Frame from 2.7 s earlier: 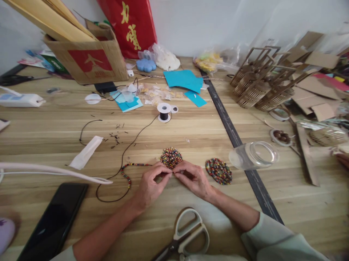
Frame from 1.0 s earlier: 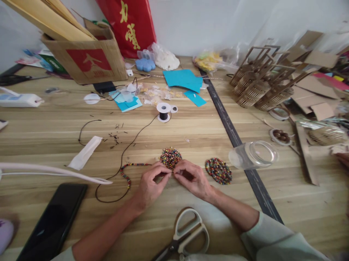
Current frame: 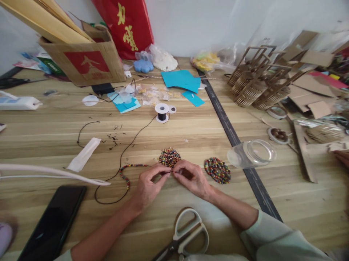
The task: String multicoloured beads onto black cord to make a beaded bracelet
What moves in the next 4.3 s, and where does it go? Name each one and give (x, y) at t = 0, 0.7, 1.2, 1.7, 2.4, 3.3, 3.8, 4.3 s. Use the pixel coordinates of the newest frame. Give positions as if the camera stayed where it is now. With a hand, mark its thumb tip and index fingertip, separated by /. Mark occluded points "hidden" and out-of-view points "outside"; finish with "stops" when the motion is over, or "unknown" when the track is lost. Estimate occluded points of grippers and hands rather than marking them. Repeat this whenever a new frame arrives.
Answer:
left hand: (169, 173)/(173, 172) (169, 174)/(172, 176) (170, 175)/(173, 176) (168, 173)/(171, 175) (168, 174)/(170, 179) stops

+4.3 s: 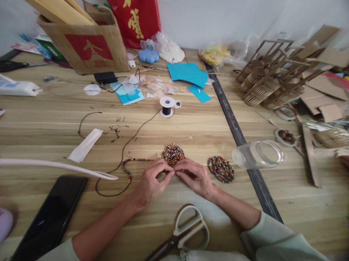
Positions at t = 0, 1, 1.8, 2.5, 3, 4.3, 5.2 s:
black cord strung with multicoloured beads: (130, 159) (132, 159) (131, 160) (129, 160) (127, 160) (131, 160) (142, 157)
left hand: (173, 171)/(174, 175) (172, 171)/(175, 165) (175, 173)/(177, 174) (174, 171)/(176, 175) (171, 174)/(173, 178) (164, 162)/(166, 165) (135, 148)/(137, 149)
right hand: (178, 173)/(173, 172) (178, 172)/(177, 171) (179, 174)/(177, 174) (180, 173)/(178, 176) (178, 176)/(175, 177) (170, 156)/(162, 143) (149, 177)/(151, 180)

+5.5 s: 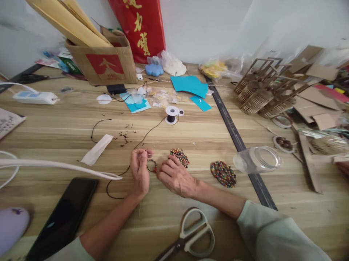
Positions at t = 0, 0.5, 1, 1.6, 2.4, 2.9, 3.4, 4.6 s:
black cord strung with multicoloured beads: (152, 161) (153, 162) (136, 165) (139, 162) stops
left hand: (145, 152)/(146, 153) (149, 153)/(151, 155) (158, 155)/(159, 157) (167, 161)/(167, 165) stops
right hand: (159, 176)/(158, 176) (165, 170)/(163, 172) (168, 173)/(163, 172) (184, 165)/(179, 163) (179, 171)/(177, 172) (173, 170)/(174, 171) (171, 169)/(172, 170) (172, 165)/(169, 166)

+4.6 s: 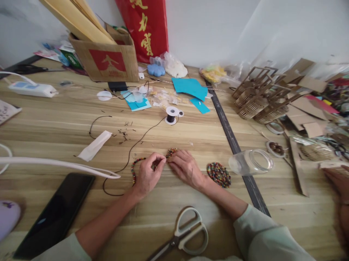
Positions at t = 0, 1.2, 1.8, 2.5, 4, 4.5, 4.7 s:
black cord strung with multicoloured beads: (137, 160) (140, 159) (140, 159) (141, 159) (145, 158) (143, 158) (141, 160)
left hand: (165, 159)/(165, 162) (174, 171)/(177, 174) (174, 171)/(177, 174) (174, 171)/(179, 171) (173, 174)/(179, 168) (168, 172)/(174, 173) (159, 166)/(165, 163)
right hand: (170, 163)/(168, 164) (181, 172)/(178, 171) (180, 172)/(177, 171) (181, 172)/(178, 172) (185, 177)/(181, 178) (185, 175)/(181, 175) (185, 173)/(181, 174)

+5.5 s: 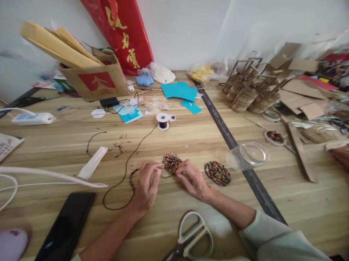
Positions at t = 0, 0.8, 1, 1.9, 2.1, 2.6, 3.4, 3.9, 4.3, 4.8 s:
left hand: (160, 171)/(165, 168) (169, 176)/(170, 179) (166, 173)/(169, 173) (168, 174)/(170, 175) (167, 174)/(170, 176) (169, 177)/(172, 179) (170, 176)/(172, 179) (170, 176)/(173, 180) (170, 176)/(173, 179) (169, 176)/(172, 175)
right hand: (179, 175)/(177, 177) (178, 175)/(175, 175) (184, 165)/(181, 166) (178, 174)/(177, 177) (176, 177)/(174, 177) stops

